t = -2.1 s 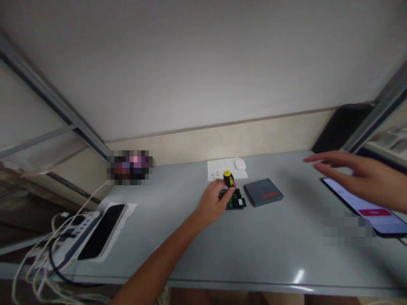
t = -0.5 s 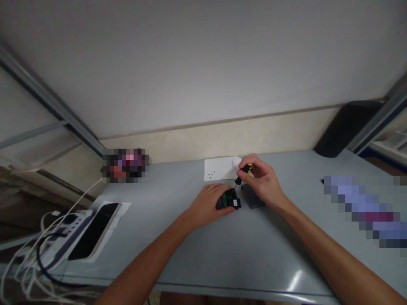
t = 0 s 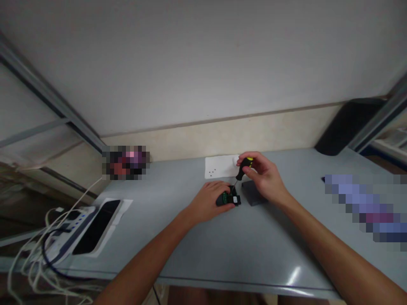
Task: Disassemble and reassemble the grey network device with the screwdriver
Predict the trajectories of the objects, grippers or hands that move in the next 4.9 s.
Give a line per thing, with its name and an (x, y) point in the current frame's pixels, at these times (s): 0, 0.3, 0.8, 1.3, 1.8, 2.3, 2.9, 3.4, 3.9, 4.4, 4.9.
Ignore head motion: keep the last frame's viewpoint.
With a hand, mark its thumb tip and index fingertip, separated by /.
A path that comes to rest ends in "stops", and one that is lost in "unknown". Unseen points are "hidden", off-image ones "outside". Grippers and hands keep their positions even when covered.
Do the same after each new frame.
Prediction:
right hand: (240, 167)/(240, 162) (240, 168)/(241, 164) (254, 157)/(245, 167) (251, 161)/(245, 175) (249, 163)/(242, 177) (250, 162)/(244, 175) (250, 162)/(243, 175) (251, 161)/(244, 173) (252, 161)/(245, 172) (250, 163)/(243, 174) (249, 164)/(242, 176)

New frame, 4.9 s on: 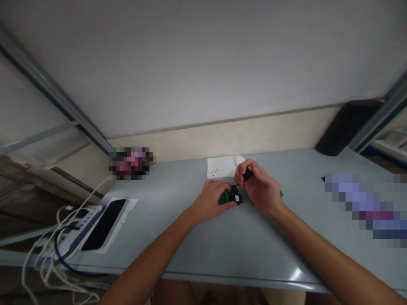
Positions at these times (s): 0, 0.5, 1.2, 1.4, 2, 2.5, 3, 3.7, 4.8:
black and yellow screwdriver: (246, 176) (246, 176) (244, 177) (245, 177) (243, 179) (246, 178) (259, 167) (270, 165) (245, 172)
left hand: (238, 206)/(232, 194) (237, 206)/(231, 195) (235, 202)/(233, 195) (233, 198)/(232, 194) (232, 199)/(235, 190) (233, 200)/(235, 193) (231, 191)/(230, 194) (233, 168)/(231, 169) (216, 183)/(215, 191)
right hand: (250, 164)/(244, 175) (250, 163)/(244, 174) (249, 165)/(244, 176) (249, 165)/(244, 176) (247, 167)/(241, 179) (251, 164)/(245, 176) (272, 148)/(264, 162) (289, 146)/(279, 157) (255, 155)/(247, 165)

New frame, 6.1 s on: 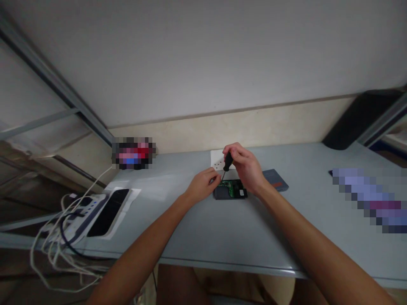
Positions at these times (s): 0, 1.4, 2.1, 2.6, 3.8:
right hand: (230, 148)/(225, 154) (234, 145)/(230, 153) (236, 142)/(232, 150) (233, 144)/(234, 149) (239, 144)/(230, 155)

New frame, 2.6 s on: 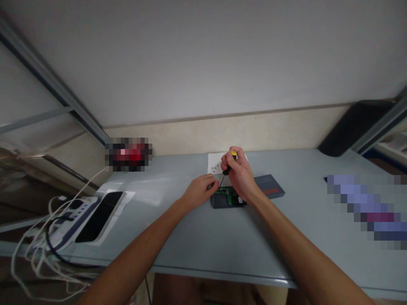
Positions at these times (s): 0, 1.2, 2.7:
right hand: (229, 150)/(231, 155) (235, 150)/(227, 161) (236, 148)/(224, 160)

